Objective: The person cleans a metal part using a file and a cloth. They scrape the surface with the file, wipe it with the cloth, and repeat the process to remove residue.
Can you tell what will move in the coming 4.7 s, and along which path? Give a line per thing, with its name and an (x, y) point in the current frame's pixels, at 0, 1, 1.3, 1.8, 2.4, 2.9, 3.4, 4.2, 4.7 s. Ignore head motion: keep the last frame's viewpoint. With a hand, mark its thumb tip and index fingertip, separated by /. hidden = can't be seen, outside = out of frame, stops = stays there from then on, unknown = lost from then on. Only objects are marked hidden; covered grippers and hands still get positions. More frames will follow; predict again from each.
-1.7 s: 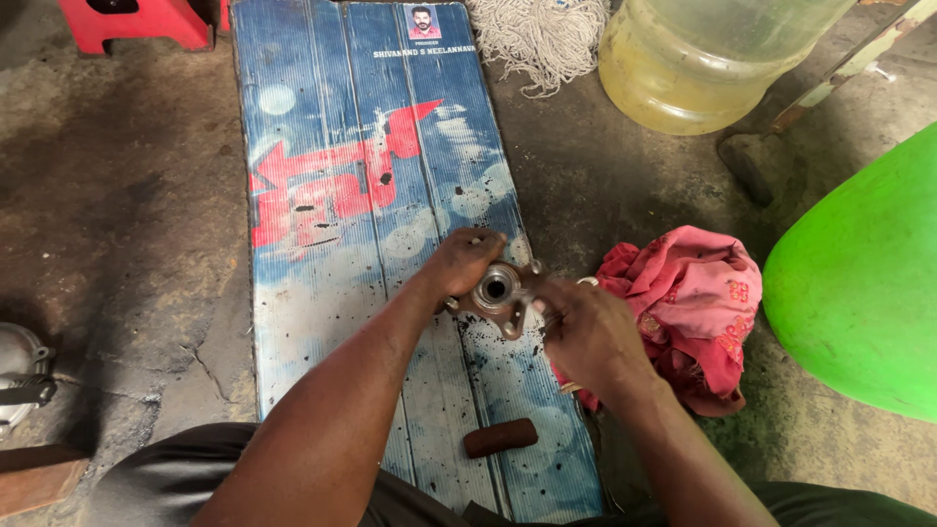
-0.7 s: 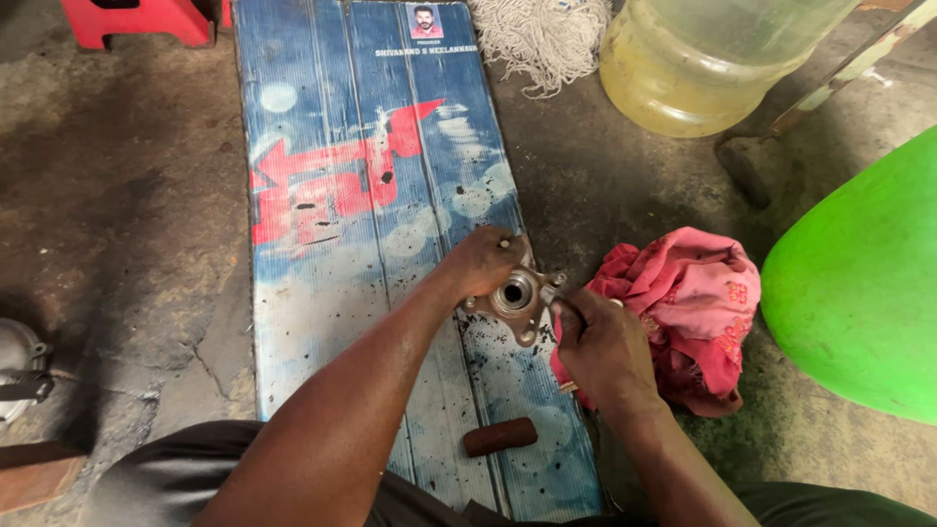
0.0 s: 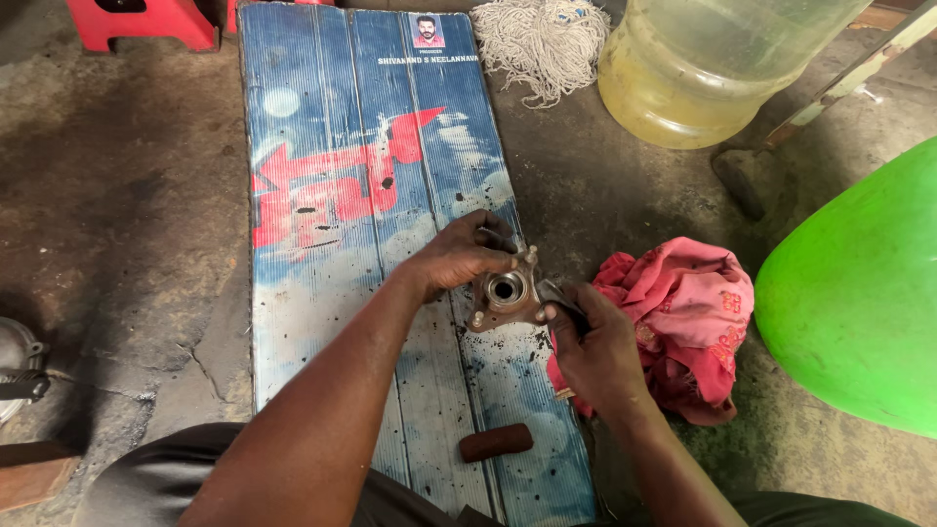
metal wheel hub with studs: (505, 293) (494, 295) (492, 295) (490, 293) (489, 293) (493, 295) (494, 292) (479, 295) (491, 296)
flat metal file: (553, 294) (530, 299) (533, 304) (537, 290) (538, 293) (538, 294) (548, 292) (536, 286) (538, 287)
left hand: (518, 269)/(511, 231) (501, 229)/(505, 261) stops
right hand: (553, 310)/(561, 302) (553, 304)/(541, 290) (555, 313)/(543, 293) (551, 299)/(545, 283) (554, 301)/(544, 280) (556, 306)/(545, 283) (560, 296)/(557, 285) (541, 292)/(540, 274) (547, 295)/(544, 279)

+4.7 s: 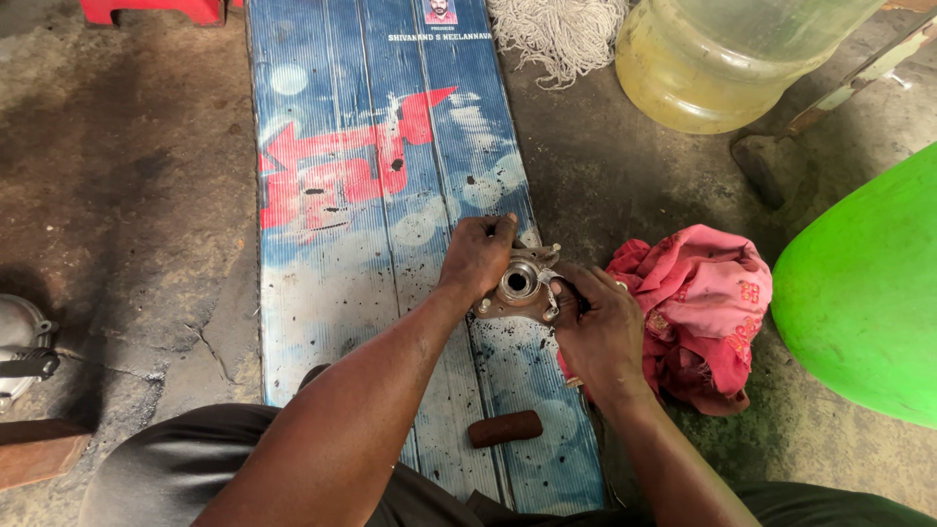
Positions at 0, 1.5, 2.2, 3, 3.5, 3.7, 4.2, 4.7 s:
metal wheel hub with studs: (517, 284) (523, 282) (513, 278) (436, 228) (436, 228) (436, 228) (436, 254) (389, 219)
flat metal file: (549, 277) (548, 282) (574, 271) (472, 292) (482, 400) (486, 443) (525, 297) (535, 260)
left hand: (513, 215)/(510, 249) (510, 214)/(508, 254) (502, 207)/(501, 234) (440, 283)/(435, 256) (501, 227)/(481, 217) (434, 262)/(454, 249) (459, 344)/(495, 242) (474, 346)/(475, 237)
right hand: (558, 285)/(555, 269) (558, 291)/(553, 268) (578, 275)/(586, 266) (461, 301)/(487, 292) (473, 365)/(487, 351) (500, 419)/(485, 399) (507, 309)/(521, 290) (538, 273)/(546, 259)

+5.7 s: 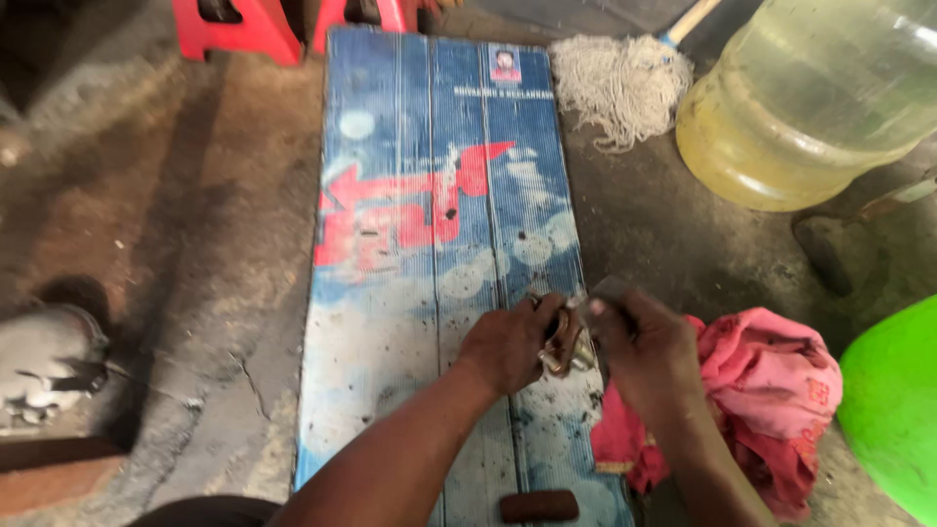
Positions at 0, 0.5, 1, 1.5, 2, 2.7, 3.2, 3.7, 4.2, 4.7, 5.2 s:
metal wheel hub with studs: (565, 343) (564, 332) (563, 338) (573, 340) (587, 346) (643, 337) (700, 361) (698, 362) (689, 361) (678, 360) (680, 367)
flat metal file: (583, 305) (584, 288) (586, 287) (588, 289) (588, 283) (574, 269) (617, 277) (612, 273) (605, 271) (610, 273) (620, 276)
left hand: (544, 363)/(557, 296) (550, 342)/(558, 278) (546, 344)/(556, 284) (548, 340)/(557, 281) (547, 338)/(558, 282) (541, 330)/(552, 293) (531, 331)/(570, 285) (533, 327)/(568, 288) (530, 332)/(565, 288) stops
right hand: (594, 301)/(591, 299) (585, 301)/(597, 299) (577, 305)/(579, 297) (579, 309)/(579, 298) (582, 306)/(584, 294) (583, 292)/(584, 280) (606, 293)/(600, 287) stops

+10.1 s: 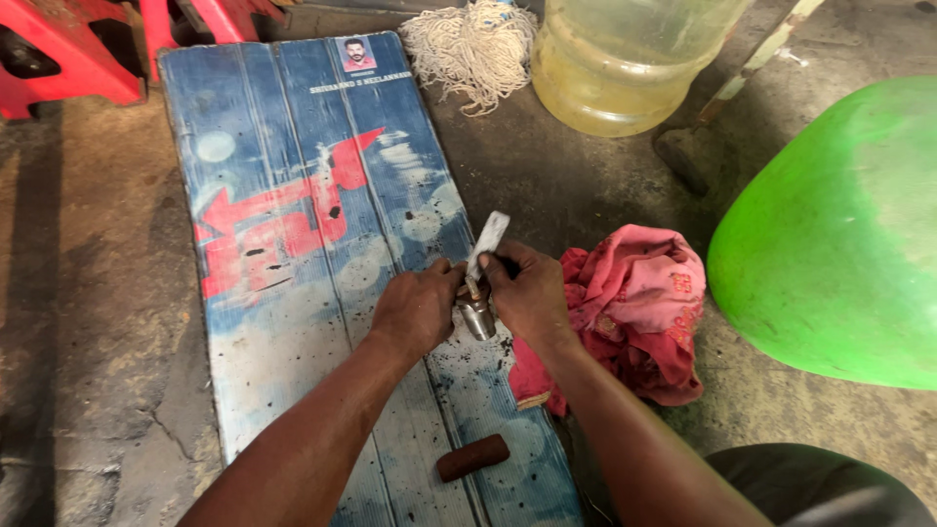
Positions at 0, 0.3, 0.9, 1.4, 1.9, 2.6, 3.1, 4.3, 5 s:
left hand: (440, 318)/(460, 265) (439, 315)/(461, 263) (441, 321)/(461, 267) (443, 315)/(462, 269) (442, 319)/(460, 265) (438, 319)/(459, 265) (438, 320)/(459, 267) (438, 319)/(450, 287) (435, 318)/(458, 265)

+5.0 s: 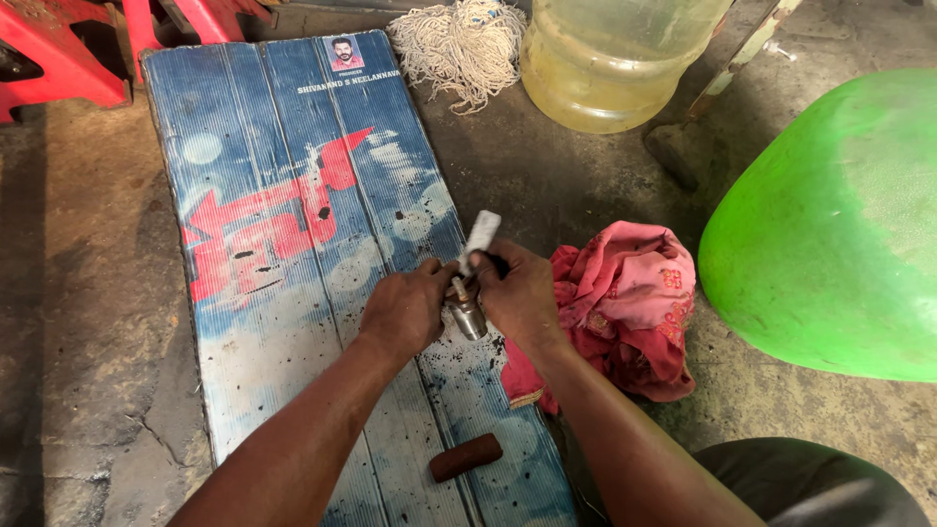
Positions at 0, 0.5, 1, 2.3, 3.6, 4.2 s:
metal wheel hub with studs: (466, 309) (466, 309) (465, 309) (463, 308) (465, 290) (484, 295)
pink-red cloth: (616, 305) (616, 305) (616, 305) (616, 305) (581, 321) (575, 323)
left hand: (428, 320)/(450, 266) (427, 315)/(442, 281) (427, 315)/(446, 270) (427, 309)/(458, 263) (466, 334)/(458, 254) (489, 334)/(478, 245)
right hand: (475, 258)/(475, 261) (470, 260)/(469, 259) (470, 259)/(471, 262) (486, 247)/(484, 251) (587, 258)/(587, 249) (530, 275)/(530, 257)

